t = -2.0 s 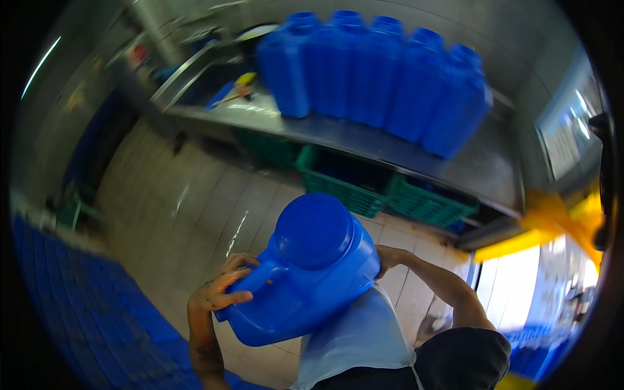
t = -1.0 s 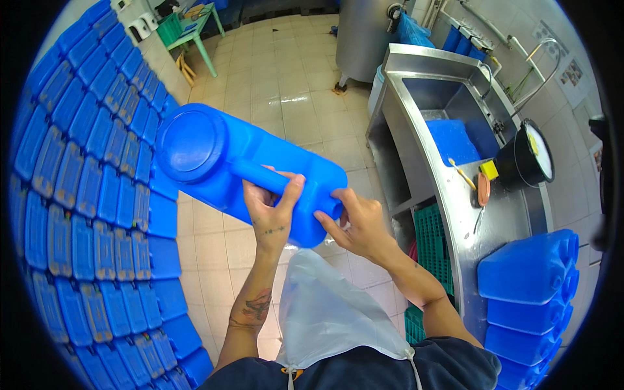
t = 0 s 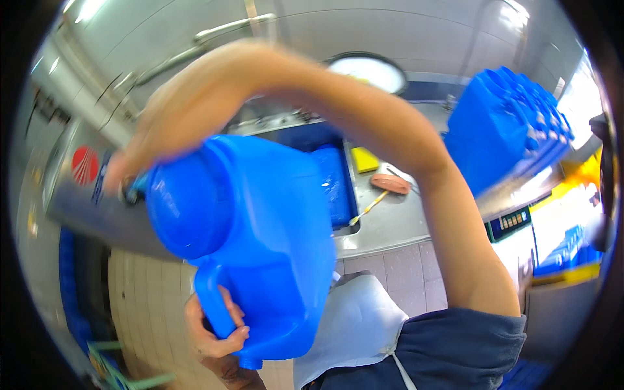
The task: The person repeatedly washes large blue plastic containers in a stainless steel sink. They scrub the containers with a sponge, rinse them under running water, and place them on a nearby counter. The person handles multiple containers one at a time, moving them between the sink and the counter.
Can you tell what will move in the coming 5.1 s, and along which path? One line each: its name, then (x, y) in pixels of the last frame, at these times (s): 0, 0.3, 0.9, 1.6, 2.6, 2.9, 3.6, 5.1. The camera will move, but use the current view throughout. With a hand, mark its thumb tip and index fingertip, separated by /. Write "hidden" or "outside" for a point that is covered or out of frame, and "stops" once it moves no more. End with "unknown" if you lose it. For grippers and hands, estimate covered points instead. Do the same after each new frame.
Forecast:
large blue plastic jug: (263, 244) (252, 210) (261, 192) (290, 207) (279, 213) (281, 205) (285, 196) (285, 196)
round blue screw cap: (188, 203) (205, 115) (216, 113) (307, 186) (338, 193) (332, 195) (272, 181) (273, 178)
worn pale yellow sponge: (344, 85) (344, 85) (344, 85) (344, 85) (344, 85) (344, 85) (337, 85) (271, 167)
left hand: (243, 325)/(221, 294) (221, 239)/(213, 205) (220, 199)/(224, 177) (250, 231)/(244, 228) (244, 215)/(235, 218) (240, 204)/(237, 211) (266, 187)/(265, 183) (250, 166)/(275, 162)
right hand: (121, 189)/(164, 179) (171, 201)/(162, 167) (230, 139)/(191, 130) (309, 213)/(305, 166) (341, 215)/(336, 173) (332, 219)/(331, 176) (333, 95)/(334, 75) (276, 173)/(270, 165)

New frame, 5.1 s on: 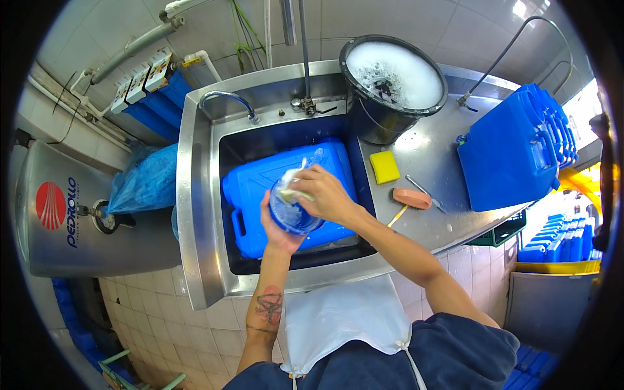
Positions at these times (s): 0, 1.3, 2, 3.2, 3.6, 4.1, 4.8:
round blue screw cap: (295, 207) (285, 202) (282, 193) (288, 212) (272, 212) (264, 222) (301, 182)
worn pale yellow sponge: (291, 190) (283, 197) (279, 205) (297, 219) (377, 79) (381, 70) (381, 70)
left hand: (264, 192)/(295, 182) (252, 192)/(287, 178) (257, 193)/(278, 205) (264, 203)/(290, 198) (241, 205)/(269, 194) (234, 211)/(258, 201) (277, 170)/(310, 165)
right hand: (300, 200)/(291, 189) (292, 210)/(285, 189) (287, 218)/(286, 196) (296, 226)/(296, 217) (377, 84)/(384, 71) (324, 126)/(323, 119) (289, 146)/(292, 141)

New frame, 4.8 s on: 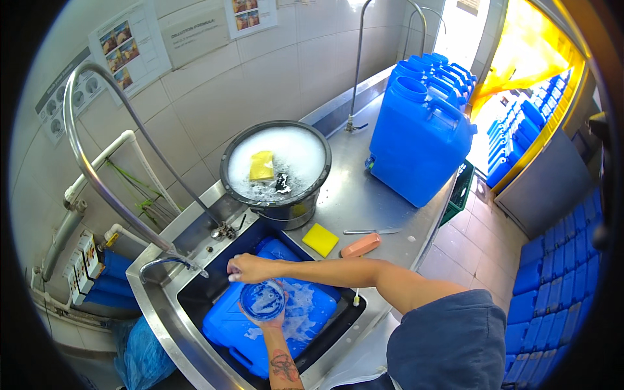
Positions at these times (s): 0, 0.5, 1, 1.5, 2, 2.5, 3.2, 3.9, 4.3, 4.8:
round blue screw cap: (262, 298) (257, 291) (251, 308) (260, 305) (257, 295) (249, 291) (262, 292) (263, 293) (255, 299) (315, 262)
dark faucet lever: (241, 222) (241, 222) (229, 232) (232, 224) (241, 220) stops
left hand: (237, 302)/(260, 280) (231, 289)/(241, 275) (224, 305)/(242, 286) (231, 300)/(256, 284) (242, 292)/(244, 285) (234, 304)/(242, 291) (237, 299)/(250, 288) (235, 296)/(251, 279) (242, 300)/(252, 286) (265, 284)/(258, 281)
right hand: (232, 279)/(231, 272) (231, 292)/(234, 296) (236, 232)/(231, 222) (234, 232)/(236, 227) (237, 291)/(237, 288) (256, 314)/(238, 277) (250, 299)/(247, 299) (256, 287)/(249, 280) (261, 309)/(244, 298) (311, 254)/(309, 246)

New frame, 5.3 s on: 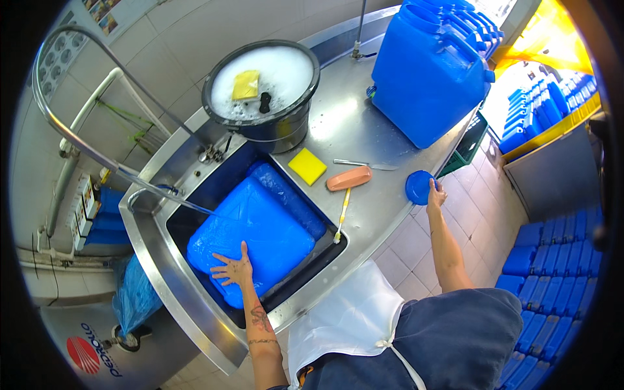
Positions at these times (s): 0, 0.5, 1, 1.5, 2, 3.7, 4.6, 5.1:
large blue plastic jug: (250, 239) (248, 236) (250, 238) (242, 235) (250, 235) (240, 237) (244, 241) (240, 251)
round blue screw cap: (420, 188) (417, 184) (408, 174) (211, 220) (330, 192) hidden hidden hidden
bright yellow sponge with dark scouring pad: (307, 166) (307, 166) (307, 166) (307, 166) (307, 166) (307, 166) (275, 217) (280, 223)
left hand: (244, 243)/(212, 256) (229, 251)/(206, 254) (230, 253)/(208, 257) (233, 246)/(206, 252) (232, 242)/(207, 249) (220, 261)/(209, 260) (221, 265)/(213, 264) (214, 274)/(213, 266)
right hand: (430, 177)/(435, 180) (410, 169)/(429, 165) (402, 186)/(416, 154) (198, 209)/(201, 203) (326, 209)/(327, 173) (268, 189)/(264, 184) (296, 204)/(285, 192) (263, 238)/(265, 218)

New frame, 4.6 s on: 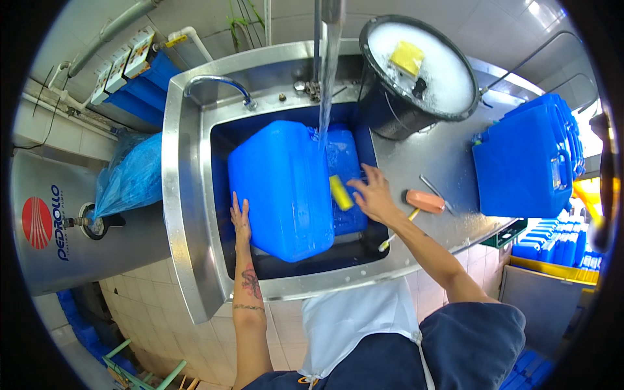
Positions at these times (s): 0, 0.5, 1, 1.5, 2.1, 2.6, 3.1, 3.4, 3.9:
large blue plastic jug: (282, 190) (271, 198) (274, 193) (283, 191) (282, 193) (281, 194) (281, 190) (281, 190) hidden
bright yellow sponge with dark scouring pad: (340, 192) (337, 199) (335, 205) (324, 143) (306, 128) (323, 210) (326, 160) (312, 210) (308, 246)
left hand: (245, 201)/(234, 193) (232, 206)/(233, 195) (237, 202)/(235, 192) (284, 205)/(258, 187) unknown
right hand: (365, 191)/(362, 174) (300, 198)/(312, 179) (325, 213)/(331, 203) (310, 177)/(319, 146) (299, 146)/(303, 119) (318, 200)/(318, 177) (318, 174)/(321, 150) (312, 227)/(300, 210) (312, 256)/(300, 257)

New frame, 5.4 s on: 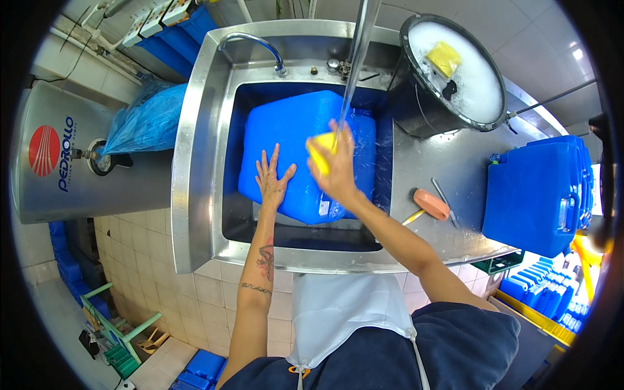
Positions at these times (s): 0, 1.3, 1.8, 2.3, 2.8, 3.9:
large blue plastic jug: hidden (303, 157) (309, 156) (307, 153) (303, 155) (299, 143)
bright yellow sponge with dark scouring pad: (323, 152) (351, 150) (363, 151) (457, 95) (482, 119) (410, 180)
right hand: (314, 175)/(311, 153) (345, 142)/(347, 112) (349, 150)/(365, 110) (443, 101)/(439, 81) (463, 141)/(465, 91) (304, 118)/(304, 125)

